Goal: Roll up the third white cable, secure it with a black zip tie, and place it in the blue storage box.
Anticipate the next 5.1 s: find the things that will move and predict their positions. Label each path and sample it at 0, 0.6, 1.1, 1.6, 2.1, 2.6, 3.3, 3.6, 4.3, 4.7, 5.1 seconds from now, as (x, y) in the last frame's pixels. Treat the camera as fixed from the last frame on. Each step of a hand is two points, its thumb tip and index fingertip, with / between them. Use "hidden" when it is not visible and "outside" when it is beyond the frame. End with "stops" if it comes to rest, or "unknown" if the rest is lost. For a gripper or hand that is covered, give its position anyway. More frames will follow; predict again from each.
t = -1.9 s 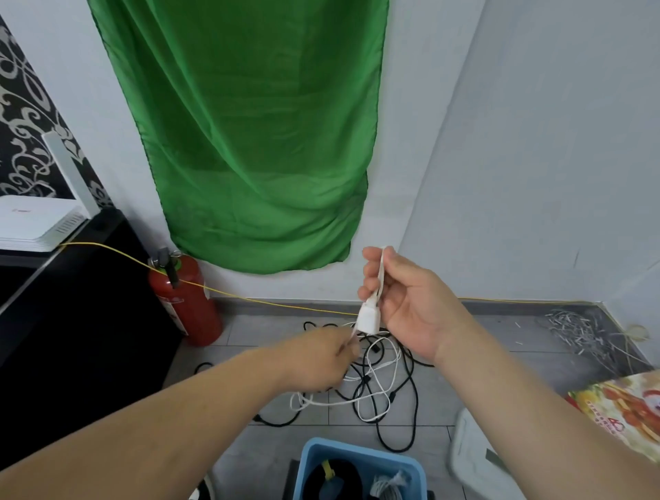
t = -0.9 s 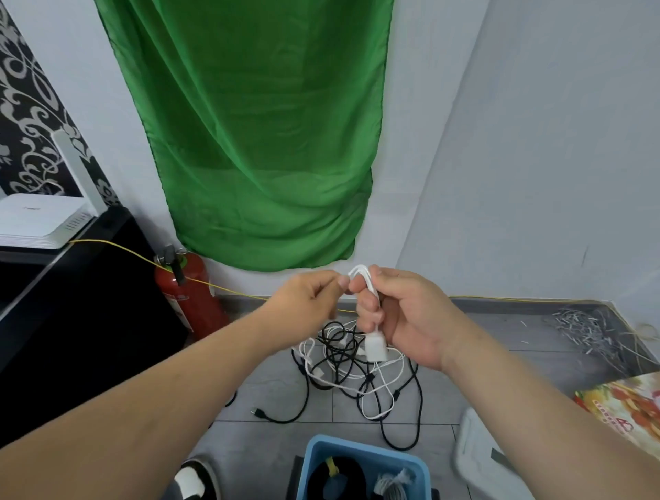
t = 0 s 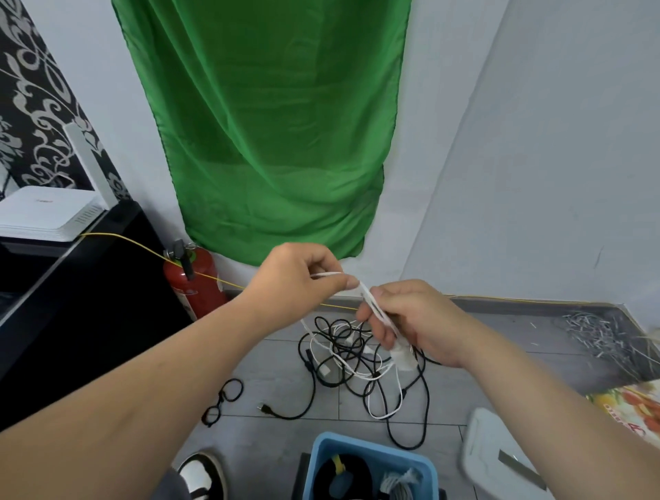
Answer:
white cable with plug and socket ends: (379, 314) (382, 288) (395, 314) (377, 293) (392, 294) (357, 301) (390, 292) (374, 313) (393, 279) (426, 279) (394, 283)
left hand: (355, 280)/(339, 282) (361, 367)/(375, 365) (368, 297)/(360, 301) (359, 316)/(363, 324) (365, 289)/(362, 301) (346, 296)/(355, 311) (370, 310)/(366, 316) (345, 275)/(337, 278) (382, 346)/(377, 351) (375, 347)/(369, 351) (364, 260)/(365, 265)
right hand: (371, 291)/(361, 319) (403, 242)/(390, 245) (381, 288)/(380, 309) (384, 248)/(378, 251) (387, 286)/(389, 299) (360, 265)/(358, 274) (378, 285)/(387, 296) (362, 290)/(356, 307) (409, 235)/(396, 243) (436, 238)/(426, 246) (391, 259)/(386, 286)

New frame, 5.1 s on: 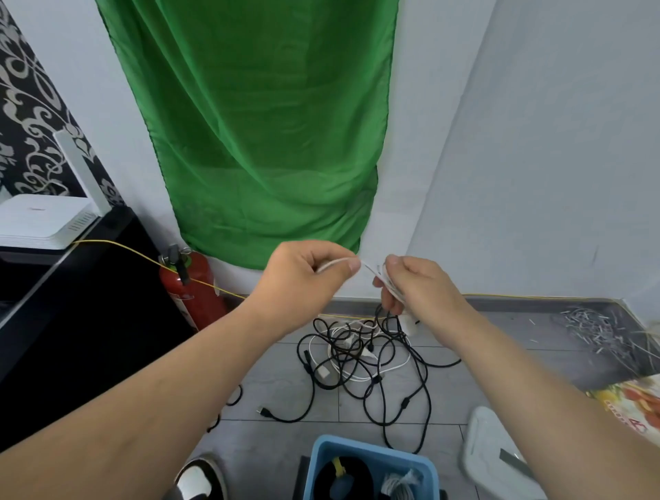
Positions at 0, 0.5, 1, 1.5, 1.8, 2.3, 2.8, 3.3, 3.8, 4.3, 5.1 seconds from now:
white cable with plug and socket ends: (388, 285) (364, 272) (428, 266) (360, 328) (365, 301) (411, 245) (324, 300) (353, 260) (344, 313) (350, 282) (355, 270)
left hand: (356, 262)/(357, 267) (345, 319)/(352, 326) (392, 344)/(415, 354) (337, 270)/(355, 253) (329, 261)/(347, 274) (362, 353)/(356, 366) (290, 267)/(315, 272) (332, 340)/(332, 357) (291, 256)/(287, 269) (314, 291)/(337, 299) (338, 268)/(355, 291)
right hand: (385, 260)/(380, 288) (371, 231)/(354, 253) (433, 202)/(417, 222) (350, 270)/(342, 333) (370, 241)/(355, 293) (391, 225)/(389, 249) (321, 254)/(302, 296) (360, 209)/(338, 233) (324, 272)/(316, 307) (337, 213)/(363, 257) (359, 208)/(389, 253)

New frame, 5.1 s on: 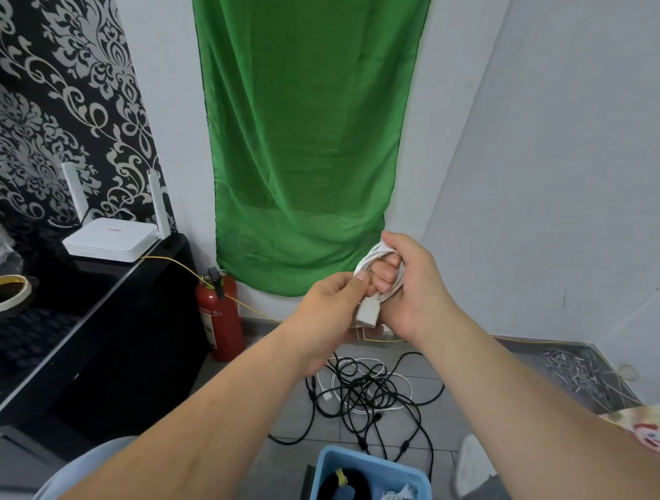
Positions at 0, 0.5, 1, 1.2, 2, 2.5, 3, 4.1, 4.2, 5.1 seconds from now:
white cable with plug and socket ends: (377, 276) (360, 270) (369, 336) (371, 335) (361, 312) (361, 312) (359, 313) (358, 347) (360, 348) (303, 332)
left hand: (367, 274)/(375, 293) (343, 264)/(352, 277) (350, 309)/(360, 302) (356, 296)/(355, 297) (354, 279)/(341, 289) (361, 298)/(353, 286) (344, 292)/(349, 284) (346, 317)/(332, 273) (348, 325)/(344, 276) (294, 334)/(295, 334)
right hand: (381, 237)/(400, 264) (375, 227)/(371, 268) (342, 317)/(335, 306) (342, 296)/(340, 308) (356, 274)/(345, 296) (345, 266)/(331, 280) (336, 269)/(331, 284) (329, 301)/(332, 294) (331, 294)/(326, 292) (297, 325)/(289, 328)

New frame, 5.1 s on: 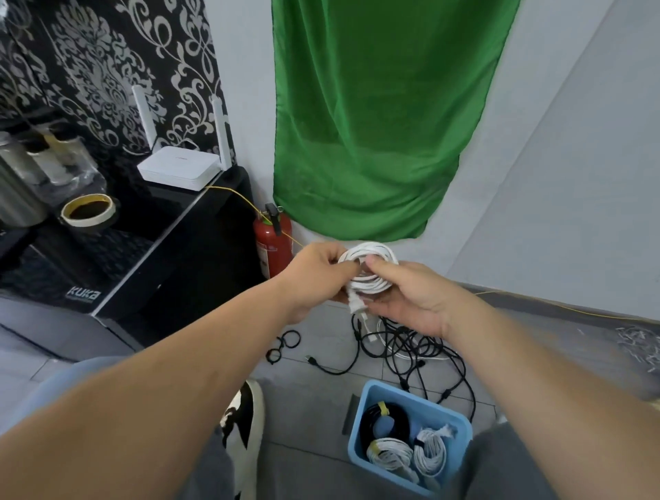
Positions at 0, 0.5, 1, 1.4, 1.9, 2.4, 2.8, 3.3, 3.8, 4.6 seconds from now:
white cable with plug and socket ends: (367, 270) (327, 316) (324, 317) (328, 311) (346, 271) (368, 284) (374, 267) (377, 268) (376, 272) (377, 279)
black cable tie strap: (291, 338) (291, 338) (291, 338) (296, 326) (318, 282) (336, 257) (318, 272) (355, 250) (345, 246) (345, 258)
left hand: (358, 271)/(358, 271) (326, 321)/(318, 332) (296, 370)/(292, 349) (296, 351)/(293, 345) (325, 267)/(334, 261) (325, 246)/(345, 238) (346, 232)/(342, 234) (345, 222)/(346, 225) (362, 239)/(370, 237) (364, 254)/(370, 259)
right hand: (363, 262)/(352, 265) (318, 302)/(321, 316) (320, 305)/(321, 318) (321, 299)/(325, 317) (336, 256)/(343, 276) (357, 263)/(365, 286) (364, 260)/(378, 268) (366, 257)/(380, 267) (358, 271)/(369, 279) (355, 275)/(368, 266)

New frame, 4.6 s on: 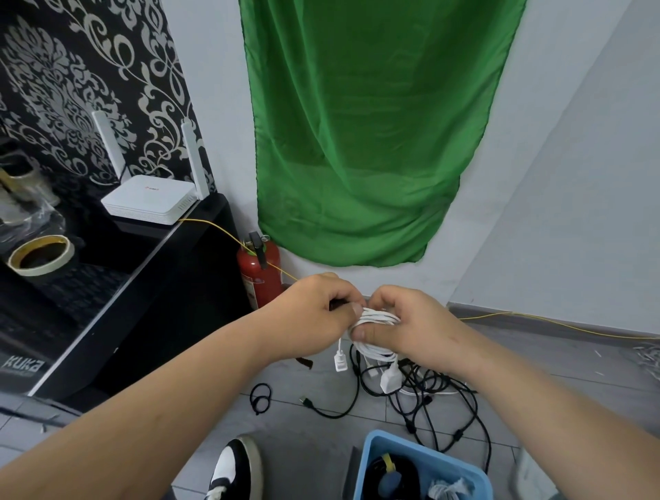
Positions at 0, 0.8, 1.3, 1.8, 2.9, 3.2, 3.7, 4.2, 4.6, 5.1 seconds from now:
white cable with plug and socket ends: (376, 334) (372, 323) (367, 326) (362, 338) (363, 361) (363, 342) (372, 316) (371, 314) (381, 312) (389, 312)
black cable tie strap: (337, 305) (335, 323) (322, 339) (307, 354) (322, 365) (324, 355) (326, 321) (329, 274) (354, 303) (388, 343)
left hand: (359, 304)/(367, 308) (352, 280)/(366, 290) (347, 301)/(361, 311) (339, 342)/(354, 343) (372, 315)/(368, 347) (369, 293)/(363, 330) (341, 281)/(346, 291) (350, 269)/(340, 283) (371, 289)/(358, 305) (366, 287)/(369, 306)
right hand: (349, 331)/(365, 316) (351, 312)/(368, 321) (342, 327)/(351, 274) (337, 339)/(341, 315) (347, 346)/(349, 353) (352, 321)/(353, 324) (362, 305)/(374, 302) (356, 290)/(367, 311) (362, 296)/(367, 300) (365, 280)/(391, 301)

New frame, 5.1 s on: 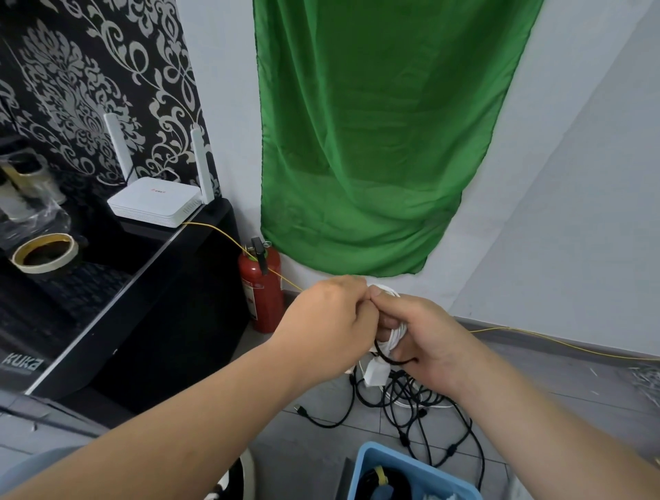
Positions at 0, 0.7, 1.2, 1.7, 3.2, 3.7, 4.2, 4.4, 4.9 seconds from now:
white cable with plug and socket ends: (388, 325) (386, 313) (389, 309) (386, 311) (386, 286) (378, 309) (383, 309) (380, 309) (381, 298)
black cable tie strap: (386, 356) (380, 332) (389, 326) (381, 330) (381, 280) (376, 297) (365, 300) (361, 305) (379, 302)
left hand: (367, 299)/(369, 318) (371, 290)/(369, 273) (378, 301)/(366, 288) (375, 309)/(356, 294) (374, 300)/(381, 298) (373, 305)/(370, 296) (379, 301)/(373, 310) (377, 312)/(378, 317) (365, 296)/(369, 310)
right hand: (366, 292)/(390, 315) (369, 310)/(360, 294) (369, 309)/(364, 298) (367, 310)/(365, 295) (382, 279)/(365, 285) (387, 281)/(369, 297) (384, 287)/(379, 305) (374, 291)/(374, 308) (378, 290)/(364, 298)

